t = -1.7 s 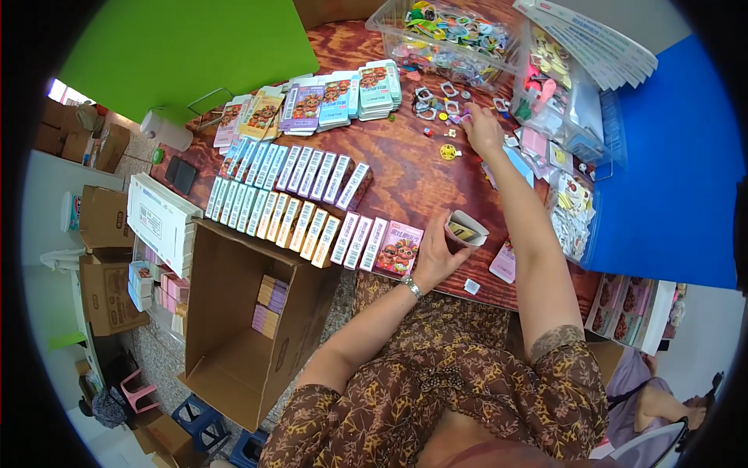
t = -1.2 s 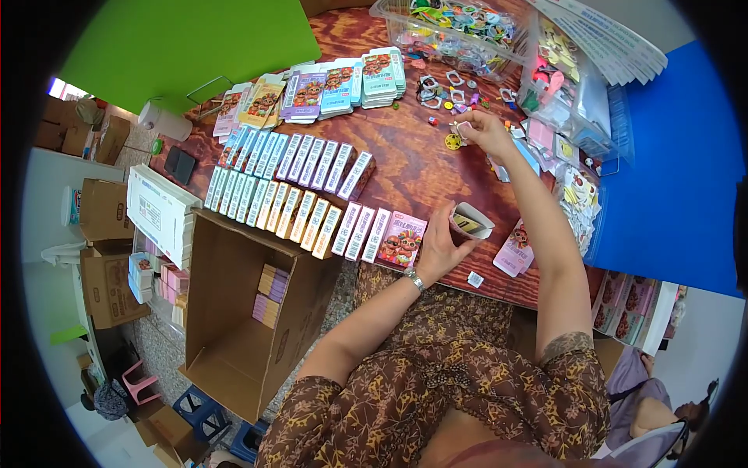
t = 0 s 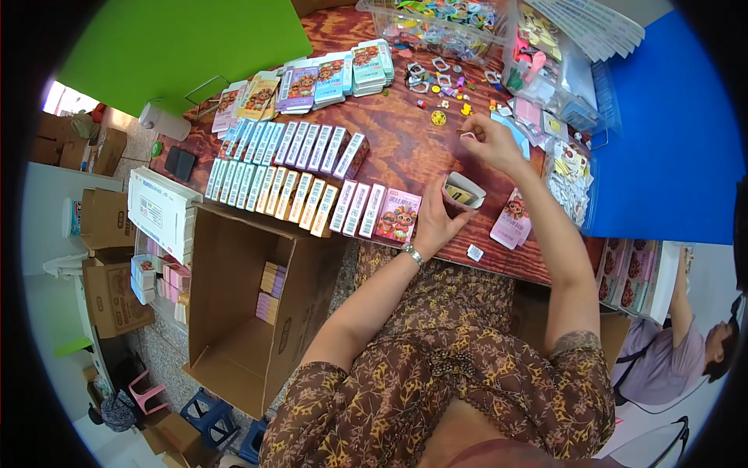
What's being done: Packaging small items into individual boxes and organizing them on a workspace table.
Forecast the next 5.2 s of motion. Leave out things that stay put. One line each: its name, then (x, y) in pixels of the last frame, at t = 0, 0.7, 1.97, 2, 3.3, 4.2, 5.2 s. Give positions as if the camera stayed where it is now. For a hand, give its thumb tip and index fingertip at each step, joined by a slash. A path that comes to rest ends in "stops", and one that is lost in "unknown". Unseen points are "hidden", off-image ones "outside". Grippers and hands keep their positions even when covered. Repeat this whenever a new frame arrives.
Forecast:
pink printed small box: (463, 193) (445, 189) (449, 193) (449, 194) (452, 190) (457, 193) (462, 191)
cartoon sticker: hidden hidden (569, 168) (568, 170) (551, 191) (473, 195) hidden
right hand: (464, 143)/(464, 133) (480, 201)/(473, 185) (575, 169)/(577, 169) (572, 172)/(574, 171) (550, 195)/(553, 190) (481, 194)/(479, 182) (485, 235)/(486, 231)

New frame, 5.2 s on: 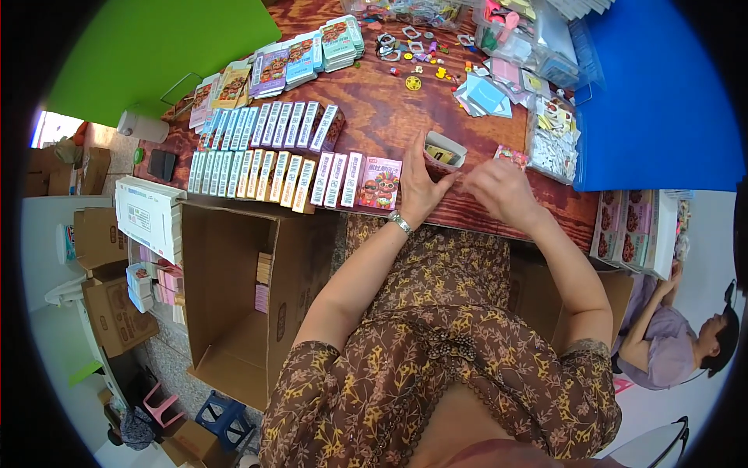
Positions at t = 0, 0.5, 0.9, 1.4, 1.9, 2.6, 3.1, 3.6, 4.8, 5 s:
pink printed small box: (443, 153) (447, 158) (446, 160) (445, 159) (444, 161) (449, 164) (440, 164) (438, 165) (396, 183) (401, 201)
left hand: (453, 176)/(421, 132) (457, 181)/(426, 141) (443, 176)/(433, 152) (435, 170)/(433, 153) (436, 173)/(428, 154) (436, 173)/(442, 160) (432, 178)/(442, 160) (433, 174)/(435, 153) (377, 175)/(383, 148) (399, 181)/(402, 151)
right hand: (471, 195)/(472, 190) (471, 170)/(469, 159) (464, 166)/(460, 154) (464, 161)/(462, 155) (458, 164)/(455, 156) (468, 176)/(457, 154) (453, 175)/(446, 150) (456, 175)/(445, 150) (406, 173)/(402, 154) (397, 171)/(393, 150)

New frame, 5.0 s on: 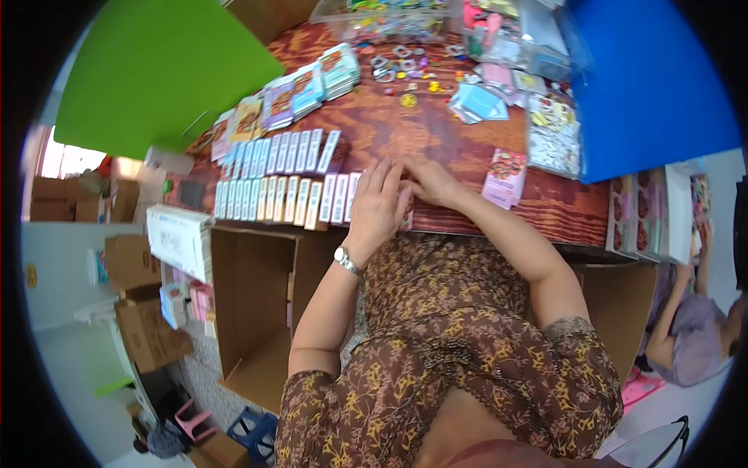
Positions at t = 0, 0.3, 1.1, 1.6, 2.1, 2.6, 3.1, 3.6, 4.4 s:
pink printed small box: (408, 213) (404, 211) (395, 206) stops
pink printed small box: (505, 178) (505, 178) (497, 188) (482, 195) (472, 169) (470, 166) (468, 163) (469, 174) (464, 177)
light blue flat packet: (480, 102) (480, 102) (480, 102) (480, 102) (480, 102) (481, 102) (482, 104) (482, 175) (482, 175)
left hand: (401, 194)/(401, 166) (414, 200)/(417, 173) (471, 224)/(467, 186) (489, 233)/(478, 162) (492, 198)/(469, 158) (486, 194)/(462, 166) (489, 199)/(466, 168) (485, 200)/(465, 173) (484, 197)/(464, 180)
right hand: (402, 185)/(396, 166) (499, 195)/(479, 151) (500, 201)/(490, 179) (494, 181)/(488, 178) (492, 187)/(487, 145) (487, 113)/(491, 93) (500, 104)/(502, 90) (516, 172)/(509, 163) (507, 173)/(496, 161)

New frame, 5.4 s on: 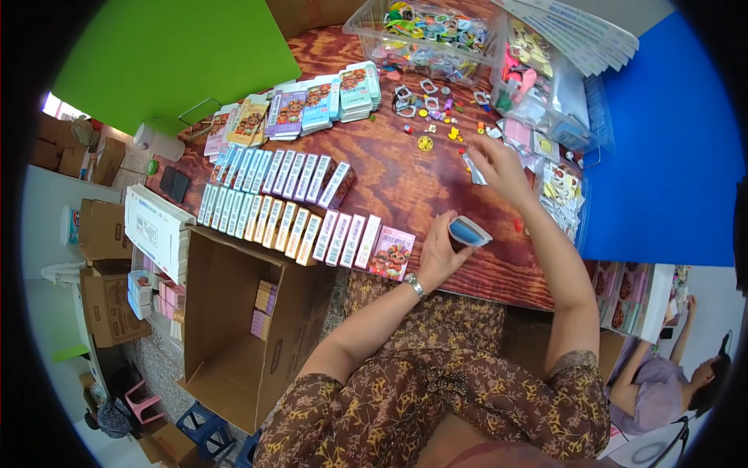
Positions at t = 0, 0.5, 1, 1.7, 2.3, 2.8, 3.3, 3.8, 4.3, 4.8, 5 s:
pink printed small box: (467, 233) (474, 241) (476, 240) (474, 229) (474, 218) (477, 216) (472, 220) (466, 224) stops
light blue flat packet: (466, 233) (470, 234) (471, 233) (470, 232) (475, 229) (479, 223) (475, 225) (474, 229) stops
black cord with purple pendant: hidden hidden hidden (467, 117) (491, 212) (502, 199) hidden hidden hidden hidden hidden
cartoon sticker: hidden hidden hidden hidden hidden hidden hidden hidden (561, 167) (553, 190) (537, 217)
left hand: (473, 247)/(452, 212) (473, 255)/(455, 217) (476, 255)/(459, 216) (478, 247)/(457, 210) (479, 243)/(461, 205) (478, 240)/(457, 196) (476, 243)/(454, 198) (474, 245)/(454, 203) stops
right hand: (469, 157)/(467, 140) (443, 107)/(436, 98) (401, 101)/(401, 101) (465, 120)/(468, 113) (503, 213)/(510, 204) (500, 215)/(502, 206) (502, 224)/(500, 203) (558, 182)/(559, 176) (559, 168)/(564, 172) (567, 193)/(564, 184) (538, 221)/(537, 210)

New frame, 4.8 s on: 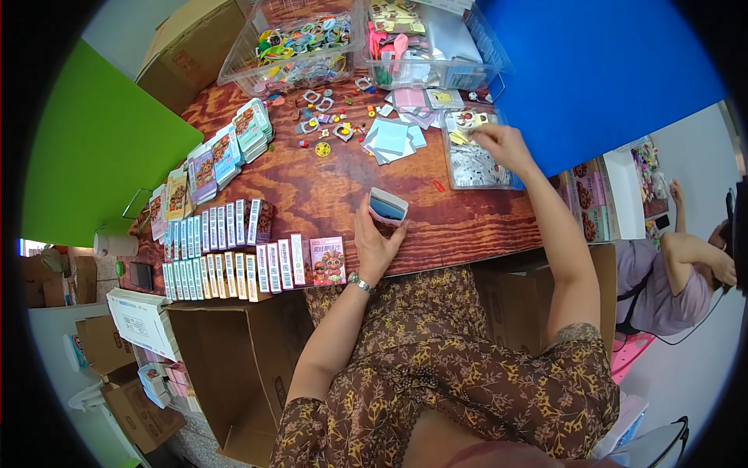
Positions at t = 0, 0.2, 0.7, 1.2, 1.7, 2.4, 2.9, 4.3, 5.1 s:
pink printed small box: (387, 209) (389, 209) (388, 208) (389, 206) (388, 208) (394, 207) (397, 216) (392, 222) (395, 223)
cartoon sticker: (466, 136) (463, 168) (467, 161) (460, 152) (383, 194) hidden hidden hidden hidden
left hand: (405, 223)/(367, 194) (406, 222)/(371, 193) (406, 223)/(369, 193) (406, 223)/(369, 193) (408, 222)/(373, 192) (411, 226)/(371, 194) (393, 228)/(386, 213) (390, 227)/(388, 214) (358, 267)/(357, 238)
right hand: (480, 132)/(474, 125) (466, 172)/(461, 162) (466, 167)/(466, 162) (454, 160)/(453, 150) (392, 204)/(385, 191) (408, 220)/(404, 206) (415, 211)/(405, 195) (415, 225)/(398, 212) (409, 208)/(398, 190)

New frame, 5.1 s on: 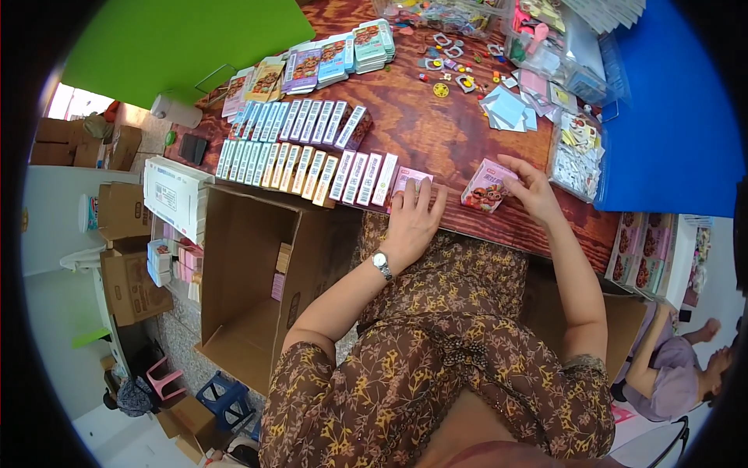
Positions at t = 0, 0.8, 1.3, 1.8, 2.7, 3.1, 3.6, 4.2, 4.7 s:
pink printed small box: (409, 184) (400, 174) (393, 181) stops
pink printed small box: (489, 186) (415, 179) (402, 184) (407, 188) stops
long white cardboard tray: hidden hidden hidden hidden outside (443, 104) (473, 98) (468, 155) (468, 155)
left hand: (431, 215)/(444, 186) (423, 214)/(420, 181) (412, 220)/(405, 184) (411, 223)/(401, 189) (404, 234)/(401, 201) (409, 221)/(405, 187) (412, 217)/(407, 184) (384, 200)/(366, 171) (365, 195)/(349, 169)
right hand: (503, 179)/(498, 158) (429, 199)/(424, 146) (418, 206)/(400, 151) (500, 19)/(498, 1) unknown

